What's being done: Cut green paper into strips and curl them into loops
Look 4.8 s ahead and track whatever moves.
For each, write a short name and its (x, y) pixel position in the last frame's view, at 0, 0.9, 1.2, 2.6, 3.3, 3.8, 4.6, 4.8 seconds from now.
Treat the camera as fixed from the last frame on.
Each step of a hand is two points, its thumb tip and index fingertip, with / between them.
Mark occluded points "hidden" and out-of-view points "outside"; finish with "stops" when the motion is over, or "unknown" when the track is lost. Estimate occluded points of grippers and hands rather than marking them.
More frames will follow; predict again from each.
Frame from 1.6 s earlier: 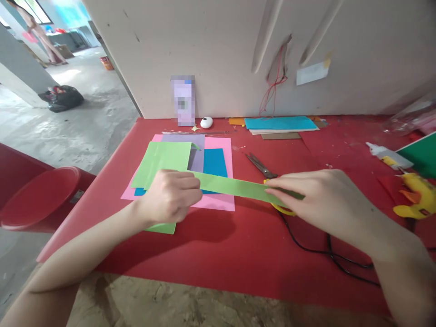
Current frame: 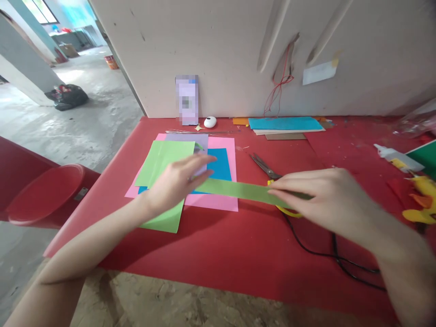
scissors with red and yellow handles: (274, 177) (274, 177) (274, 177) (274, 177) (274, 177) (279, 182) (275, 169) (259, 197)
folded green paper strip: (252, 192) (267, 195) (274, 197) (220, 180) (233, 142) (215, 170) (177, 128) (174, 128)
left hand: (206, 171)/(211, 164) (194, 169)/(196, 173) (210, 176)/(211, 169) (190, 178)/(190, 185) (204, 163)/(209, 148) (210, 172)/(204, 183) (165, 131)/(168, 141) (164, 132)/(166, 140)

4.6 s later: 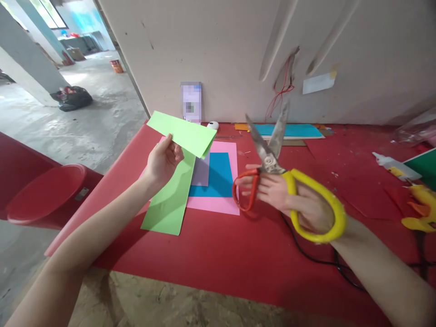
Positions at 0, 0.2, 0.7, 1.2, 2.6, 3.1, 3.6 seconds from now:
scissors with red and yellow handles: (278, 174) (263, 201) (263, 199) (263, 196) (256, 220) (249, 218) (251, 222)
folded green paper strip: (183, 133) (179, 132) (177, 130) (187, 137) (173, 128) (185, 137) (182, 134)
left hand: (171, 135)/(174, 144) (170, 135)/(171, 144) (169, 134)/(172, 145) (179, 137)/(184, 147) (211, 184)/(211, 196) (213, 188)/(214, 199) (215, 192)/(217, 202)
right hand: (277, 203)/(255, 181) (281, 240)/(244, 218) (280, 235)/(249, 215) (257, 213)/(237, 209) (240, 224)/(231, 233) (241, 249)/(222, 236) (237, 227)/(231, 238)

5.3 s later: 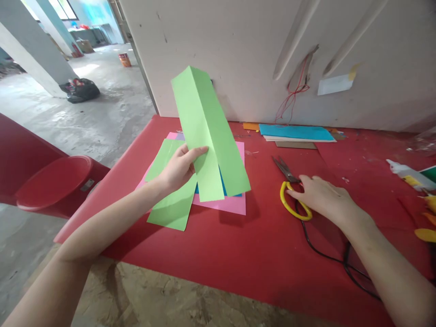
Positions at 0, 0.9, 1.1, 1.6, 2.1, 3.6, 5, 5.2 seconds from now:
folded green paper strip: (211, 136) (251, 153) (246, 172) (259, 143) (247, 192) (263, 233) (270, 231) (260, 231)
green paper strip: hidden hidden hidden hidden hidden (224, 241) hidden (171, 185)
left hand: (208, 147)/(214, 143) (241, 204)/(237, 209) (244, 211)/(250, 212) (244, 216)/(251, 216) (240, 207)/(245, 206) (232, 200)/(218, 206) unknown

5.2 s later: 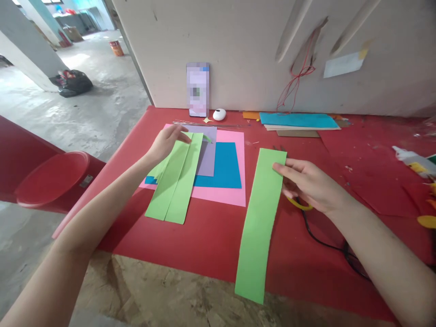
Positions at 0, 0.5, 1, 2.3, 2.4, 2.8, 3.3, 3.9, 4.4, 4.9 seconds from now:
folded green paper strip: (260, 223) (224, 214) (223, 199) (219, 182) (218, 182) (208, 188) (200, 206) (209, 196) (220, 203) (238, 206)
left hand: (184, 130)/(189, 131) (238, 171)/(270, 203) (252, 211)/(242, 209) (267, 162)/(264, 171) (267, 162)/(262, 172) (261, 165)/(254, 175) (260, 193)/(254, 202) (239, 193)/(229, 204) (262, 205)/(249, 216) (237, 210)/(233, 230)
right hand: (267, 166)/(274, 176) (257, 187)/(258, 191) (259, 202)/(260, 194) (269, 155)/(274, 173) (269, 154)/(279, 178) (263, 155)/(265, 175) (261, 190)/(259, 202) (267, 184)/(284, 196) (259, 200)/(264, 215) (267, 201)/(285, 217)

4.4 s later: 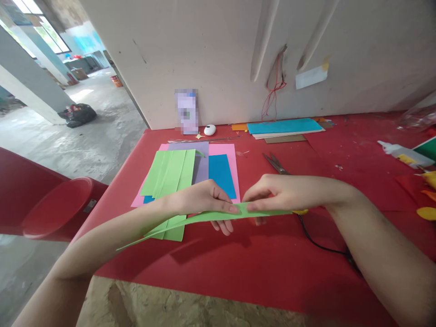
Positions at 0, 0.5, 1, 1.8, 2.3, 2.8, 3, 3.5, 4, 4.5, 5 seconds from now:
folded green paper strip: (211, 216) (228, 217) (236, 219) (293, 188) (270, 192) (242, 193) (243, 190) (245, 196) (253, 186) (244, 184) (391, 229)
left hand: (248, 215)/(239, 227) (227, 222)/(225, 242) (225, 224)/(208, 239) (205, 237)/(199, 254) unknown
right hand: (246, 209)/(256, 224) (254, 210)/(275, 224) (253, 208)/(256, 217) (289, 188)/(294, 207) (274, 192)/(280, 210) (249, 196)/(265, 213) (252, 192)/(271, 209) (251, 199)/(267, 216) (265, 189)/(276, 204) (251, 186)/(260, 198) (248, 199)/(268, 217)

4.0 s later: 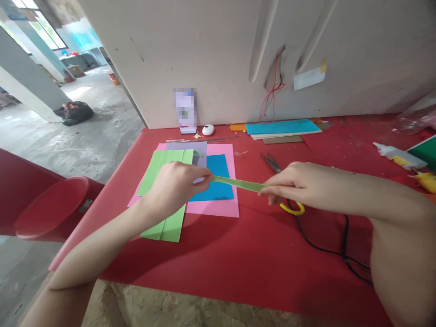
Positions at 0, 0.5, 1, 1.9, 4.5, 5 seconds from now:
folded green paper strip: (251, 186) (242, 185) (386, 231) (267, 182) (212, 172) (225, 160)
left hand: (208, 174)/(208, 181) (213, 181)/(218, 186) (244, 196)/(243, 198) (198, 154)/(200, 158) (200, 169)/(197, 184) (210, 165)/(198, 176)
right hand: (263, 190)/(274, 205) (249, 187)/(257, 199) (246, 200)/(265, 217) (270, 182)/(287, 199) unknown

